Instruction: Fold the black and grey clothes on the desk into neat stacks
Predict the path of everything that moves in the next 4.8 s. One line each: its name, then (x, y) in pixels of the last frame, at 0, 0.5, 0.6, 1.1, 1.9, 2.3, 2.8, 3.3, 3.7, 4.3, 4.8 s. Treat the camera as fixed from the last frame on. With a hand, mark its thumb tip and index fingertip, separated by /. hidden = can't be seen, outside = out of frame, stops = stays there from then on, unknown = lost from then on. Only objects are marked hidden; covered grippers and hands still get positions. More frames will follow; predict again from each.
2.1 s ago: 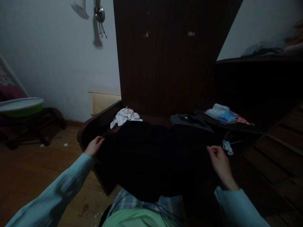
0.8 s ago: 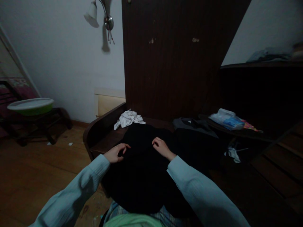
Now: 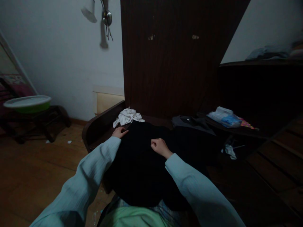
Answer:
left hand: (128, 132)/(126, 132) (125, 130)/(123, 132) (125, 130)/(123, 132) (125, 134)/(124, 129) (130, 126)/(132, 125) (135, 126)/(134, 125) (134, 124)/(135, 123) (141, 132)/(140, 129) (138, 132)/(136, 128) (134, 133)/(133, 129) (134, 133)/(134, 129)
right hand: (153, 144)/(152, 148) (152, 142)/(150, 143) (150, 141)/(151, 142) (149, 145)/(149, 142) (151, 143)/(150, 144) (149, 143)/(149, 139) (152, 141)/(150, 141) (152, 142)/(150, 141) (150, 142)/(147, 140) (209, 136)/(207, 133) (221, 139)/(222, 140)

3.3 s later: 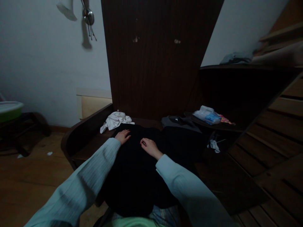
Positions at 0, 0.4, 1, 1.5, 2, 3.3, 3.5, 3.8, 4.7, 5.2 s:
black T-shirt with pink print: (141, 169) (141, 169) (147, 169) (148, 167) (146, 167) (150, 168) stops
left hand: (130, 136)/(130, 132) (127, 136)/(126, 132) (124, 137)/(123, 133) (124, 137)/(123, 133) (124, 137)/(123, 133) (170, 128)/(168, 124) unknown
right hand: (142, 145)/(140, 145) (140, 145)/(137, 144) (195, 134)/(194, 131) (205, 136)/(207, 137) (168, 132)/(165, 126) (191, 163)/(185, 160) (188, 163)/(184, 160) (182, 150)/(182, 149) (167, 126)/(168, 127) (170, 122)/(168, 121)

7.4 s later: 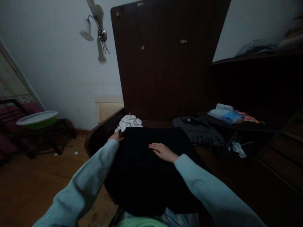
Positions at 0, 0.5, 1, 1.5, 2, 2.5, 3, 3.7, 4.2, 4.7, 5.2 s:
black T-shirt with pink print: (151, 170) (152, 169) (159, 171) (154, 171) (156, 170) (160, 169) (159, 171) (164, 169) (159, 171) (158, 171) (154, 168)
left hand: (124, 138)/(120, 134) (129, 138)/(130, 133) (147, 154)/(147, 145) (126, 172)/(123, 169) (130, 183)/(136, 172) (144, 190)/(149, 180) (155, 156)/(157, 153) (169, 145)/(171, 146) (162, 134)/(163, 137) (162, 131)/(164, 135) (159, 128)/(159, 129)
right hand: (154, 151)/(147, 148) (154, 152)/(148, 148) (154, 151)/(149, 145) (149, 147)/(146, 145) (149, 142)/(147, 141) (151, 140)/(149, 137) (158, 136)/(156, 131) (175, 135)/(176, 135) (165, 144)/(166, 142) (198, 179)/(198, 178) (167, 186)/(157, 176)

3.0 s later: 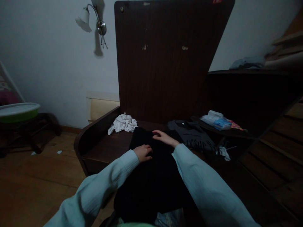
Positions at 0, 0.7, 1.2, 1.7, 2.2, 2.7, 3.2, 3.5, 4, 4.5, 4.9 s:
black T-shirt with pink print: (154, 173) (159, 172) (153, 173) (152, 174) (149, 171) (150, 169) (148, 173) (148, 175) (148, 176) (149, 175) (150, 176)
left hand: (151, 158)/(152, 155) (164, 147)/(166, 149) (158, 136)/(159, 139) (158, 133)/(160, 137) (155, 130)/(155, 131) (151, 134)/(148, 127) (152, 147)/(154, 141) (154, 152)/(156, 145) (153, 151)/(154, 143) (153, 150)/(151, 142) (152, 148)/(150, 141)
right hand: (154, 137)/(152, 132) (171, 138)/(172, 138) (161, 146)/(162, 145) (192, 182)/(191, 181) (162, 189)/(153, 178) (159, 193)/(153, 187) (157, 154)/(154, 148) (163, 145)/(161, 143) (162, 132)/(159, 132) (154, 136)/(151, 133) (151, 141)/(150, 137)

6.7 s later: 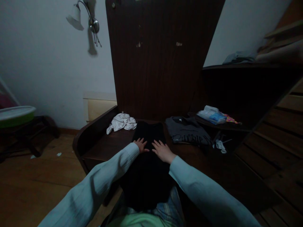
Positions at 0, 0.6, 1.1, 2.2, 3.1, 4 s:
black T-shirt with pink print: (149, 164) (151, 159) (150, 158) (151, 153) (151, 150) (149, 150)
left hand: (150, 151)/(147, 142) (149, 132)/(147, 129) (142, 151)/(142, 145) (146, 133)/(144, 128) (144, 144)/(145, 139) (124, 153)/(118, 152)
right hand: (153, 150)/(151, 144) (152, 133)/(151, 130) (160, 153)/(158, 146) (157, 134)/(157, 131) (156, 147)/(156, 141) (174, 165)/(170, 162)

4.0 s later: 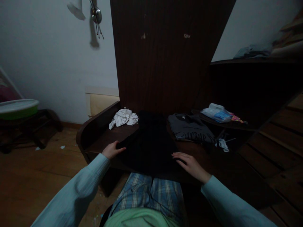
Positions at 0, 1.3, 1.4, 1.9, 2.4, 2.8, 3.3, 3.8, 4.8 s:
left hand: (126, 148)/(120, 148) (150, 185)/(153, 166) (151, 180)/(154, 164) (151, 171)/(143, 157) (136, 171)/(132, 160) (129, 181)/(130, 178) (129, 184)/(131, 179) (132, 180)/(133, 174) (135, 127)/(136, 129)
right hand: (177, 162)/(172, 158) (154, 144)/(157, 143) (153, 145)/(156, 145) (149, 136)/(145, 133) (149, 137)/(147, 135) (152, 140)/(154, 136) (148, 134)/(147, 132) (147, 132)/(147, 128) (150, 126)/(145, 127)

